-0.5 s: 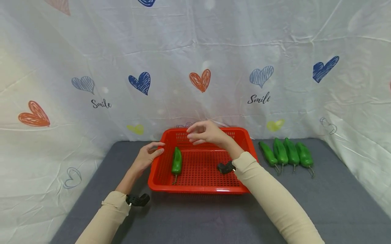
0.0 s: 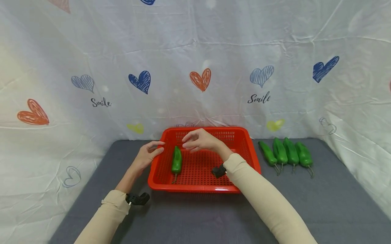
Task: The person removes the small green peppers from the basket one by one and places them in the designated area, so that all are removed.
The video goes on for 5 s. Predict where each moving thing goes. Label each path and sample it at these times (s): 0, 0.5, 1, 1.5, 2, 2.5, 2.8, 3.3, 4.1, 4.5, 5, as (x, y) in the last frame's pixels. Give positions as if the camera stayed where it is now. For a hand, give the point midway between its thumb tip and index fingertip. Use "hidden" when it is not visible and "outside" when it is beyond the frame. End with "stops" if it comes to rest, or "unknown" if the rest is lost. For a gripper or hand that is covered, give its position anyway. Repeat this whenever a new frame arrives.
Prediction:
small green pepper: (177, 161) (177, 161) (177, 161) (177, 162) (177, 161) (177, 161) (177, 161) (179, 158) (184, 147) (186, 140) (191, 133)
right hand: (182, 145) (180, 150) (179, 152) (177, 153) (175, 152) (174, 152) (173, 151) (175, 148) (182, 136) (185, 128) (190, 120)

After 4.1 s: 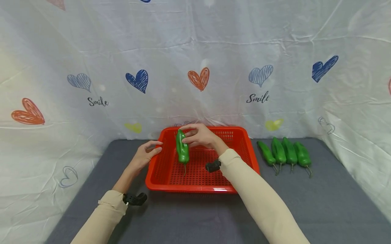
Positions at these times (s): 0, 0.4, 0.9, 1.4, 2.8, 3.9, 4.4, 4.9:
small green pepper: (182, 147) (184, 140) (189, 133) (200, 133) (244, 127) (281, 141) (301, 149) (316, 153)
right hand: (180, 135) (183, 128) (188, 120) (199, 121) (246, 116) (286, 130) (304, 139) (318, 143)

